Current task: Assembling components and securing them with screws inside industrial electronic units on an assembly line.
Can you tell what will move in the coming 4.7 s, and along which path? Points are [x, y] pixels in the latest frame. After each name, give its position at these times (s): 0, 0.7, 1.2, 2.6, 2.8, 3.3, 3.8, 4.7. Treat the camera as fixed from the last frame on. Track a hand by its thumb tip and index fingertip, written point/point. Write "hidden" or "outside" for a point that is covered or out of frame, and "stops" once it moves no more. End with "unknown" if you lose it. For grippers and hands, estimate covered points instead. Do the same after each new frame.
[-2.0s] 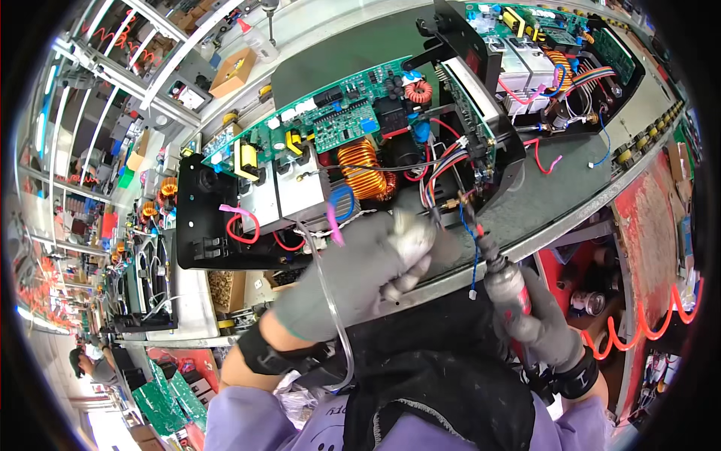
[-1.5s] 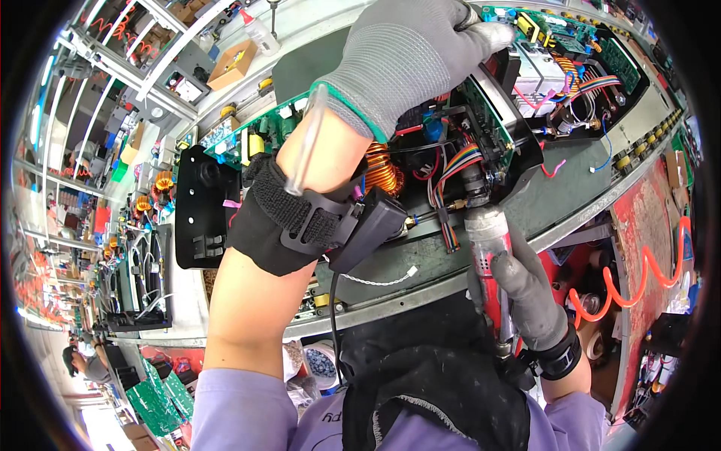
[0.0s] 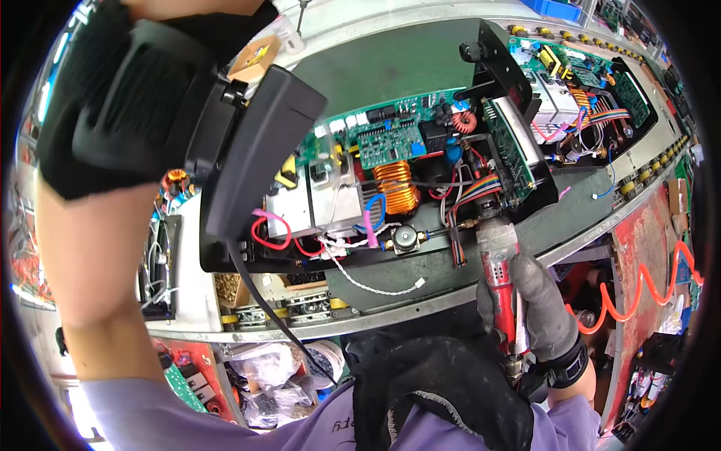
red and silver pneumatic screwdriver: [500, 268] [507, 262] [504, 262] [504, 275] [507, 275] [512, 282] [516, 286] [501, 271]
black electronic unit with red toroid coil: [377, 180] [395, 185] [396, 186] [391, 191] [392, 193] [387, 192] [387, 192] [395, 183]
left hand: outside [465, 136]/[457, 145] [471, 139]/[475, 136] [442, 129]/[452, 131] [452, 139]/[460, 143] [456, 109]/[458, 133] [404, 135]/[424, 135] [457, 154]/[459, 156]
right hand: [528, 258]/[487, 263] [523, 268]/[481, 252] [504, 278]/[486, 242] [497, 293]/[484, 265] [503, 291]/[488, 265] [509, 302]/[494, 268] [512, 305]/[498, 265] [494, 288]/[484, 259]

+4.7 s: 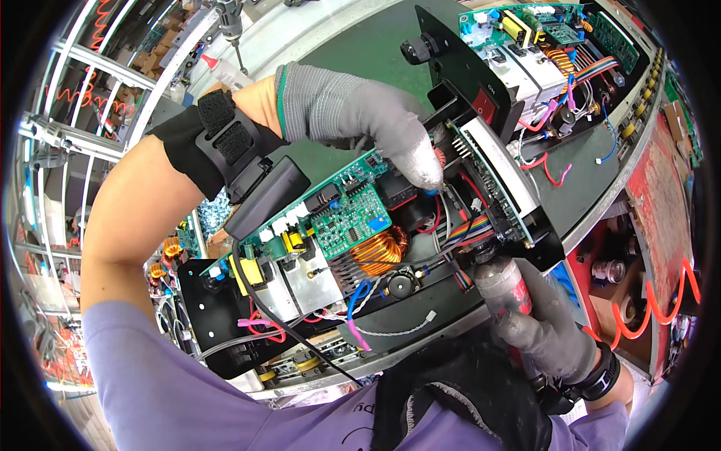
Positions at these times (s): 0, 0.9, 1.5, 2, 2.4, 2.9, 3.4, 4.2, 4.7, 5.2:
red and silver pneumatic screwdriver: [507, 295] [506, 291] [515, 309] [535, 323] [521, 338] [502, 352] [482, 342] [427, 325] [507, 370] [516, 350]
black electronic unit with red toroid coil: [366, 239] [363, 240] [354, 250] [354, 250] [350, 254] [378, 251] [375, 235] [363, 244] [365, 251] [365, 251]
left hand: [425, 192]/[433, 176] [436, 189]/[447, 188] [416, 147]/[379, 114] [85, 330]/[113, 284] [228, 254]/[253, 243] [251, 263]/[269, 258] [255, 258]/[275, 255] [245, 270]/[266, 245] [274, 394]/[291, 376] [471, 271]/[482, 290]
right hand: [498, 327]/[488, 276] [492, 323]/[481, 281] [493, 362]/[509, 288] [533, 359]/[520, 309] [525, 359]/[512, 328] [521, 349]/[489, 329] [512, 326]/[476, 326] [505, 305]/[422, 306] [484, 405]/[496, 350] [501, 390]/[511, 332]

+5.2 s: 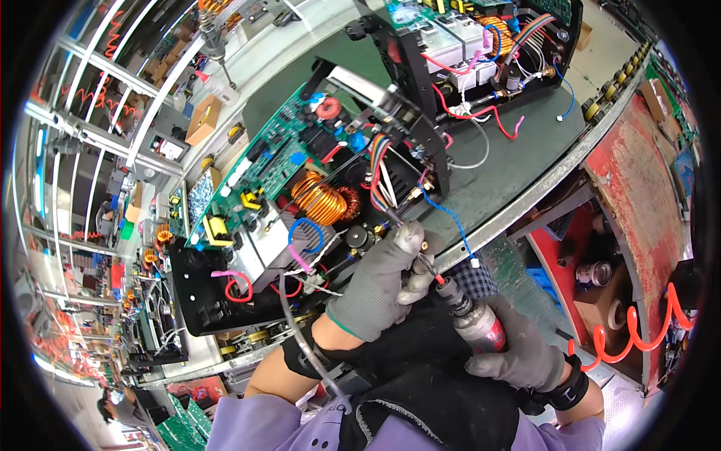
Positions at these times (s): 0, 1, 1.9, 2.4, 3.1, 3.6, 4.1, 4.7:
red and silver pneumatic screwdriver: [479, 327] [459, 243] [451, 225] stops
black electronic unit with red toroid coil: [306, 197] [306, 197] [325, 211] [344, 220] [346, 223] [353, 229] stops
left hand: [410, 223]/[430, 252] [155, 64]/[207, 73] [380, 147]/[392, 153] [395, 156]/[398, 164] [388, 167]/[387, 172] [396, 174]/[395, 173] [393, 172]/[395, 174] [396, 167]/[396, 171]
right hand: [462, 370]/[474, 310] [440, 264]/[456, 247] [427, 253]/[453, 217] [432, 267]/[464, 220] [428, 261]/[454, 227] [430, 260]/[454, 226] [427, 261]/[452, 225] [429, 261]/[446, 235]

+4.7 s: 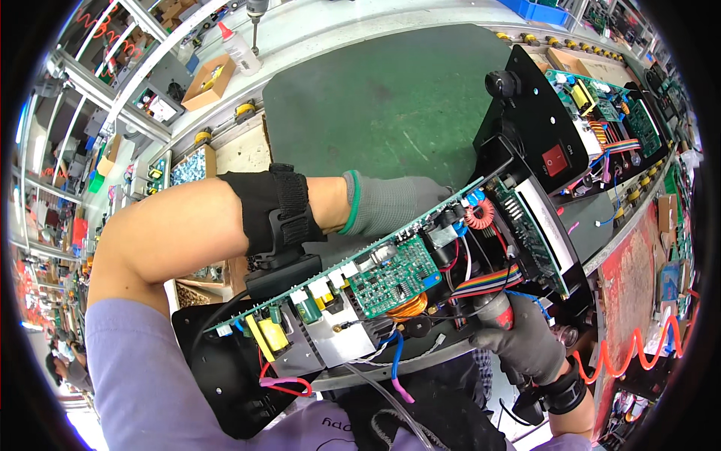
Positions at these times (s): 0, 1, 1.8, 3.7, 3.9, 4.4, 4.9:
red and silver pneumatic screwdriver: [495, 311] [491, 315] [662, 256] [619, 200] [626, 199] stops
black electronic unit with red toroid coil: [392, 293] [416, 280] stops
black electronic unit with orange toroid coil: [591, 131] [591, 131] [591, 131] [576, 145] [577, 145] [573, 146] [567, 143]
left hand: [448, 226]/[441, 223] outside/[476, 20] [684, 151]/[665, 161] [636, 100]/[609, 84] [635, 100]/[613, 91] [623, 92]/[610, 89] [608, 85]/[607, 89]
right hand: [469, 343]/[479, 309] [464, 356]/[473, 306] [663, 275]/[648, 239] [615, 207]/[609, 198] [622, 204]/[616, 202] [618, 201]/[612, 201] [618, 195]/[611, 198]

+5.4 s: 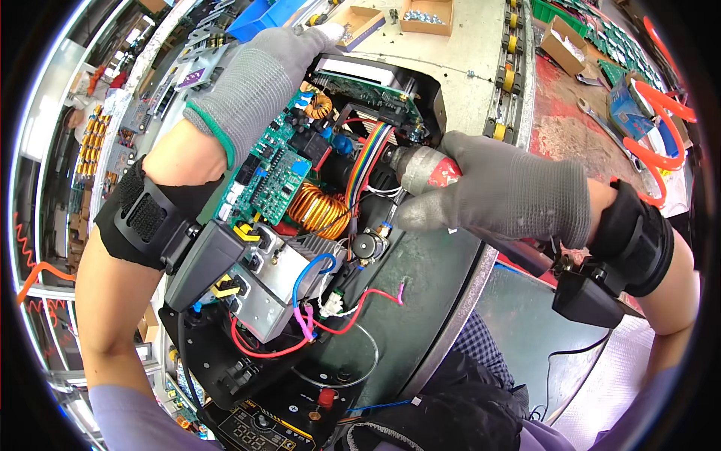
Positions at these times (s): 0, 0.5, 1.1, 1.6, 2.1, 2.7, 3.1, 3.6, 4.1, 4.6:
red and silver pneumatic screwdriver: [434, 174] [489, 208] [526, 245] [505, 242] [465, 221] [425, 209] [425, 201] [424, 194] [442, 203] [450, 209]
black electronic unit with orange toroid coil: [306, 220] [304, 227] [304, 227] [304, 227] [293, 221] [286, 224] [287, 225] [280, 221] [302, 232] [327, 245]
left hand: [328, 45]/[324, 58] [234, 44]/[262, 25] [338, 63]/[359, 107] [348, 92]/[356, 120] [283, 141]/[296, 139] [299, 136]/[317, 144] [292, 143]/[310, 148] [276, 152]/[293, 153] [309, 162]/[326, 155] [344, 160]/[354, 156]
right hand: [401, 231]/[438, 189] [466, 278]/[476, 183] [488, 355]/[497, 224] [476, 335]/[495, 211] [451, 261]/[468, 210] [419, 244]/[445, 197] [425, 235]/[445, 191] [426, 245]/[445, 184] [430, 247]/[448, 181] [436, 259]/[452, 201]

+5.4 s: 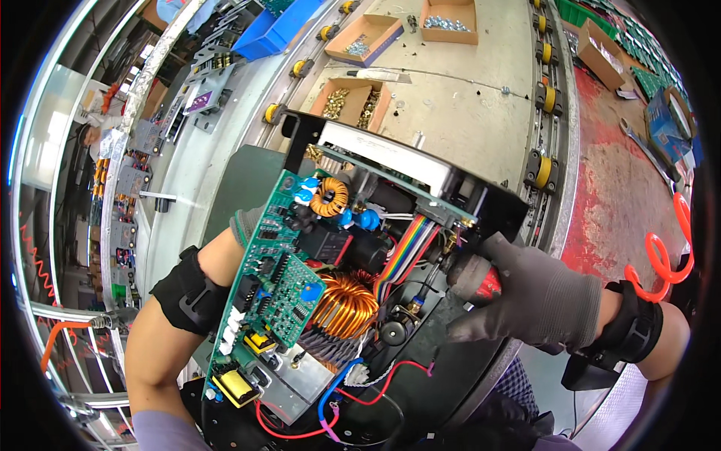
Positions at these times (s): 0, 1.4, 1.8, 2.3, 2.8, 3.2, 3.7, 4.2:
red and silver pneumatic screwdriver: [475, 280] [473, 267] [475, 261] [591, 228] [599, 150] [608, 153] [619, 157] [619, 157]
black electronic unit with red toroid coil: outside outside outside outside outside outside [309, 439] outside
black electronic unit with orange toroid coil: [329, 310] [331, 310] [332, 310] [315, 341] [315, 341] [315, 341] [315, 341] [335, 291]
left hand: [327, 192]/[358, 198] [372, 222]/[389, 210] [376, 211]/[395, 197] [70, 281]/[77, 234] outside outside [378, 435]/[363, 435] [374, 445]/[354, 444]
right hand: [456, 335]/[486, 252] [461, 324]/[497, 255] [460, 323]/[496, 244] [588, 252]/[593, 218] [595, 151]/[599, 125] [542, 267]/[540, 225] [459, 385]/[454, 368] [452, 241]/[447, 230]

